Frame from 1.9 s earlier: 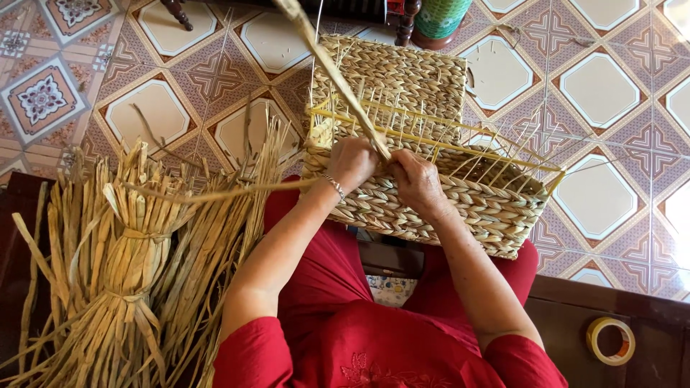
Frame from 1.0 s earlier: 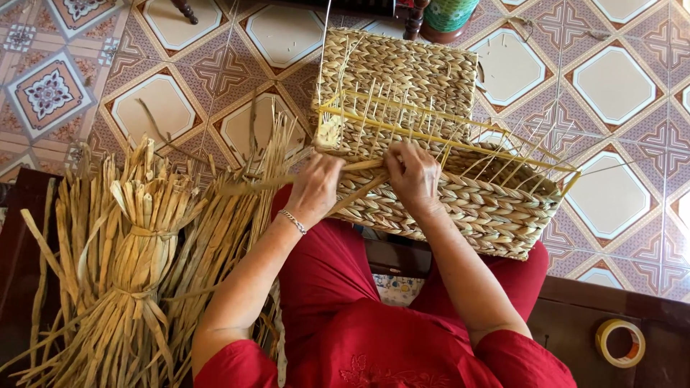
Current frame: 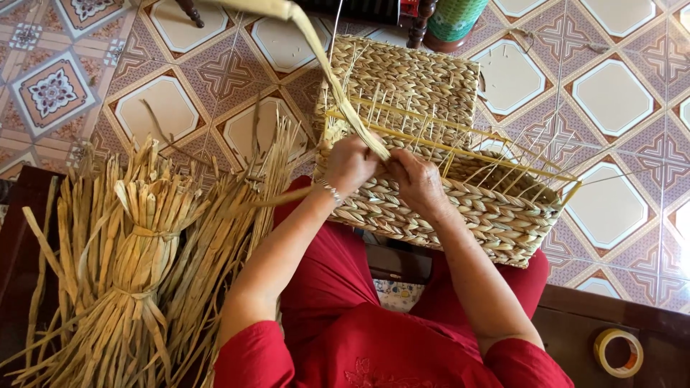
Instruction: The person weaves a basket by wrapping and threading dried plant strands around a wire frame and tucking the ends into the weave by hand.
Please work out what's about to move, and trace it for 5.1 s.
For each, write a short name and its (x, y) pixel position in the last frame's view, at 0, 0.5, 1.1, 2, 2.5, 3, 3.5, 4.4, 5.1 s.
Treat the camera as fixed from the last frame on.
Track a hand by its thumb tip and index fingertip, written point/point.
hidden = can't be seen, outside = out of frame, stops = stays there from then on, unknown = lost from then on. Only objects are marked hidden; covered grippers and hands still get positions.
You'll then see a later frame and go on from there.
dried plant strand: (286, 197) (342, 202) (239, 165) (338, 108) (309, 112) (263, 152) (261, 162) (319, 154) hidden
dried plant strand: (329, 70) (255, 130) (251, 190) (239, 168) (288, 185) (332, 202) (347, 181) (271, 81) (317, 173)
left hand: (379, 148)/(380, 140) (339, 152)/(338, 138) (333, 171)/(329, 173) (353, 162)/(354, 151) (357, 157)/(356, 163) (330, 152)/(330, 149) (319, 195)/(314, 196) (341, 157)/(345, 155) (324, 144)/(315, 148)
right hand: (391, 161)/(391, 156) (380, 165)/(380, 165) (372, 160)/(368, 151) (380, 160)/(381, 155) (376, 159)/(374, 153) (370, 155)/(370, 158) (361, 154)/(361, 151) (361, 151)/(359, 148) (526, 210)/(537, 202)

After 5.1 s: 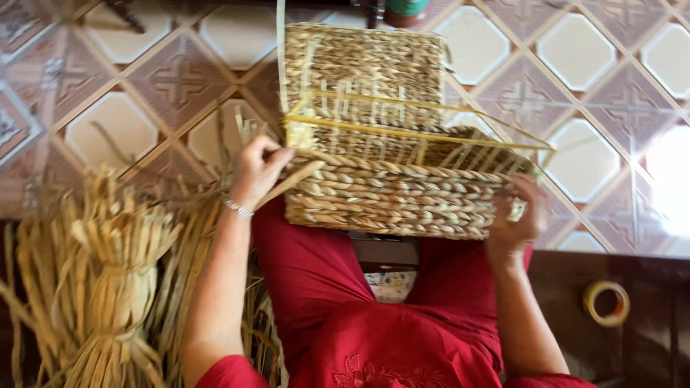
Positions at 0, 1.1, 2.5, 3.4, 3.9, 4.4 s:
unfinished woven basket on a yellow wire frame: (410, 178) (467, 175) (473, 180) stops
dried plant strand: hidden hidden (303, 150) (357, 142) (349, 163) (350, 167)
dried plant strand: (291, 180) (291, 180) (249, 224) (293, 243) (288, 251) (287, 256)
left hand: (294, 148)/(285, 154) (336, 185)/(330, 186) (335, 182)/(335, 178) (339, 168)/(341, 157) (336, 170)/(338, 167) (336, 176)/(337, 171)
right hand: (503, 187)/(512, 179) (539, 176)/(570, 159) (354, 176)/(354, 167) (354, 174)/(357, 166) (361, 158)/(360, 150) (357, 167)/(356, 156)

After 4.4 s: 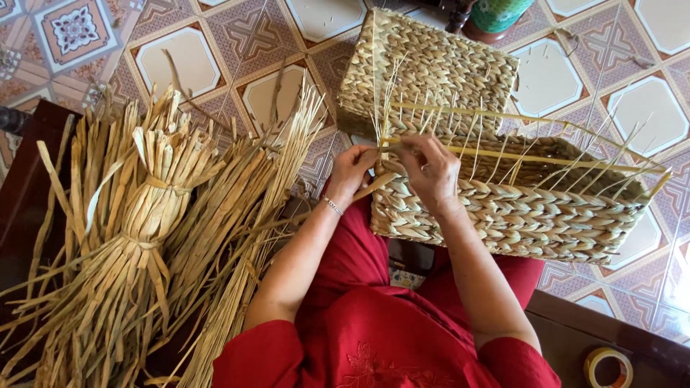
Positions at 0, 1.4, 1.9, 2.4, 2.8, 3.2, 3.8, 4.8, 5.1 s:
dried plant strand: (390, 149) (438, 163) (444, 161) (420, 188) (418, 182) (412, 182) hidden hidden hidden
dried plant strand: (307, 213) (322, 219) (266, 175) (367, 105) (361, 95) (355, 102) (356, 130) (431, 239) (435, 239)
left hand: (372, 156)/(374, 151) (402, 219)/(394, 195) (377, 166)/(371, 162) (377, 158)/(371, 148) (396, 180)/(387, 157) (392, 172)/(385, 157) (384, 167)/(384, 155) (393, 163)/(390, 153) (406, 170)/(413, 161)
right hand: (401, 148)/(404, 137) (391, 158)/(389, 154) (404, 159)/(401, 155) (396, 175)/(393, 166) (389, 159)/(392, 154) (394, 161)/(389, 158) (399, 167)/(397, 162) (416, 181)/(417, 161) (428, 188)/(414, 176)

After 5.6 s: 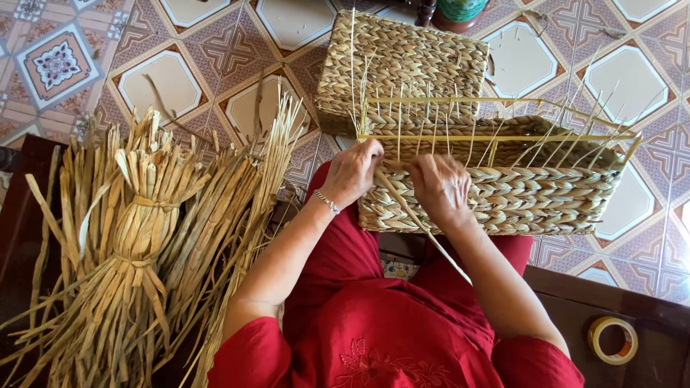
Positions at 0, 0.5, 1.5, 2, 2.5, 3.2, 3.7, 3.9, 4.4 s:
unfinished woven basket on a yellow wire frame: (491, 175) (489, 176) (490, 176) (462, 181) (465, 180) (471, 176) (485, 176) stops
dried plant strand: (420, 224) (411, 168) (415, 184) (410, 181) (415, 180) (413, 183) (412, 186) (413, 188) hidden
dried plant strand: hidden hidden hidden hidden hidden (397, 179) (496, 179) (540, 211) (539, 204)
left hand: (378, 152)/(376, 150) (387, 145)/(387, 145) (391, 148)/(396, 146) (319, 169)/(311, 155) (226, 199)/(219, 196) (374, 193)/(372, 181) (390, 161)/(386, 152) (388, 165)/(387, 163) (389, 167)/(391, 164)
right hand: (406, 164)/(418, 167) (413, 185)/(416, 181) (428, 166)/(441, 169) (421, 162)/(436, 170) (427, 163)/(440, 170) (422, 171)/(414, 165) (637, 165)/(641, 165) (465, 168)/(470, 167) (405, 165)/(421, 165)

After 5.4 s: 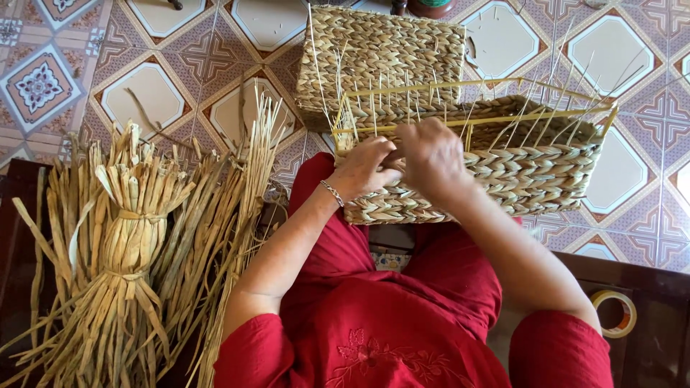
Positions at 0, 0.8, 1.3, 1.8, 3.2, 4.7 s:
dried plant strand: (397, 158) (443, 210) (428, 169) (554, 180) (468, 162) (499, 225)
left hand: (398, 169)/(394, 153) (399, 142)/(398, 125) (405, 150)/(410, 146) (415, 171)/(407, 163) (414, 166)/(429, 145) (414, 141)/(411, 120)
right hand: (406, 142)/(406, 141) (418, 162)/(427, 164) (434, 179)/(444, 180) (443, 139)/(443, 143) (465, 160)/(470, 159) (490, 168)/(514, 173)

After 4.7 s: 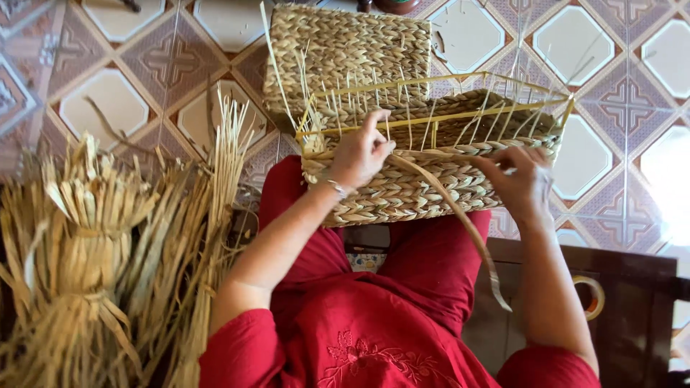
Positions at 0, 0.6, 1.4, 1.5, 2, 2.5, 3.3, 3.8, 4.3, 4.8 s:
unfinished woven basket on a yellow wire frame: (437, 156) (435, 152) (400, 149) (400, 147) (394, 148) (391, 150) (396, 143) (395, 149) (400, 142) (413, 137)
dried plant strand: (466, 221) (403, 211) (403, 211) (403, 211) (401, 212) (382, 217) (391, 199) (391, 199) (424, 206) (451, 180)
dried plant strand: hidden hidden hidden hidden hidden hidden (206, 189) (372, 175) (508, 242) (463, 142)
left hand: (391, 138)/(387, 117) (321, 160)/(305, 139) (277, 122)/(262, 112) (283, 121)/(270, 108) (361, 130)/(355, 127) (353, 134)/(348, 121) (208, 194)/(204, 194) (361, 181)/(360, 175) (361, 133)/(361, 128) (364, 144)/(359, 148)
right hand: (467, 162)/(491, 166) (520, 141)/(534, 141) (489, 153)/(500, 149) (484, 151)/(491, 147) (406, 146)/(414, 146) (424, 154)/(430, 160) (431, 148)/(435, 149) (404, 159)/(398, 152) (602, 128)/(615, 120) (377, 136)/(391, 136)

